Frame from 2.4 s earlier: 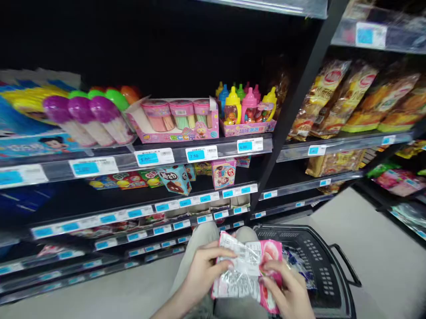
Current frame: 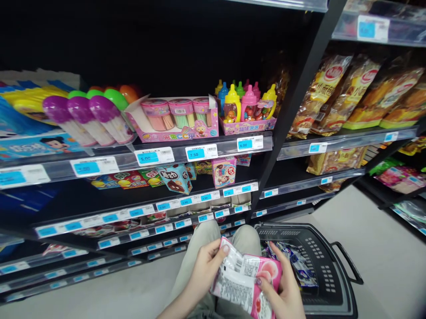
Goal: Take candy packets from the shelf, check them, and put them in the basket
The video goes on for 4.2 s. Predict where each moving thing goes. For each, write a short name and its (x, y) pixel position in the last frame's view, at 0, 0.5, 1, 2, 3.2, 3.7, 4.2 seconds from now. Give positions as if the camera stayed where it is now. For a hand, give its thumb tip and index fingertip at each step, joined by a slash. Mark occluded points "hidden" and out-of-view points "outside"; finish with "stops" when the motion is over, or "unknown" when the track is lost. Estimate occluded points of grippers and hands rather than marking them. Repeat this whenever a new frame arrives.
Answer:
left hand: (230, 246)/(228, 258) (222, 239)/(217, 255) (226, 264)/(231, 247) (227, 250)/(232, 250) (224, 247)/(229, 244) (226, 248)/(231, 248) (242, 291)/(247, 282)
right hand: (263, 273)/(271, 246) (260, 271)/(268, 256) (263, 276)/(263, 271) (264, 307)/(259, 278) (273, 273)/(272, 261) (266, 271)/(264, 276) (270, 264)/(270, 275)

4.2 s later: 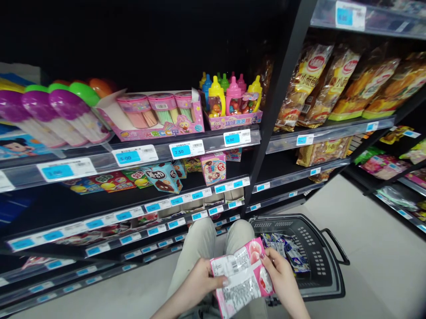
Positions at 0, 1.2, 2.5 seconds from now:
pink peach candy packet: (241, 276) (251, 292) (312, 257)
left hand: (234, 283)/(239, 274) (239, 287)/(255, 278) (232, 254)/(233, 258)
right hand: (261, 255)/(262, 265) (274, 301)/(264, 305) (318, 255)/(319, 261)

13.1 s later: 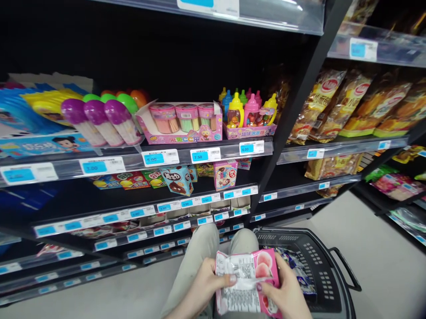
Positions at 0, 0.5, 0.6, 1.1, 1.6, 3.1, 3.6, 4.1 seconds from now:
left hand: (238, 280)/(238, 280) (232, 288)/(235, 295) (230, 287)/(234, 296) (229, 281)/(233, 284) (230, 276)/(238, 272) (230, 266)/(233, 265) (232, 269)/(233, 271) (240, 278)/(240, 283)
right hand: (258, 278)/(261, 259) (263, 267)/(259, 279) (268, 266)/(261, 271) (277, 305)/(266, 271) (278, 289)/(270, 261) (269, 270)/(266, 267) (263, 273)/(264, 278) (270, 263)/(270, 268)

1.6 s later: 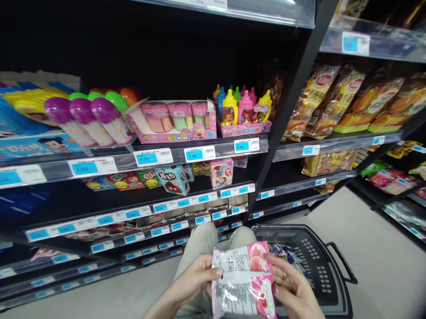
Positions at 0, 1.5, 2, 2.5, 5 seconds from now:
pink peach candy packet: (242, 280) (239, 272) (240, 276) (246, 276) (277, 262)
left hand: (226, 273)/(235, 269) (226, 264)/(229, 262) (229, 266)/(230, 268) (236, 275)/(236, 280) (180, 229)/(181, 228)
right hand: (273, 285)/(266, 258) (265, 266)/(263, 263) (259, 269)/(261, 274) (266, 259)/(266, 264) unknown

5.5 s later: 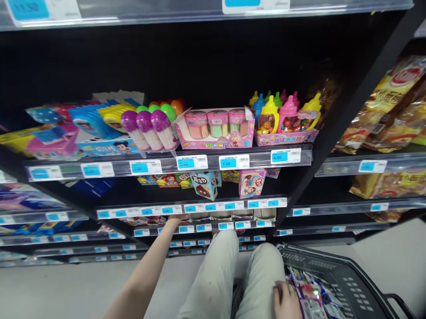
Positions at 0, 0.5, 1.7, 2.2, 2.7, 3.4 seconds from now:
pink peach candy packet: hidden hidden (262, 270) (280, 269) (270, 274) (284, 288)
right hand: (278, 288)/(277, 285) (275, 288)/(276, 284) (276, 261)/(275, 251) (300, 279)/(299, 273) (296, 292)/(302, 303) (310, 312)/(309, 285)

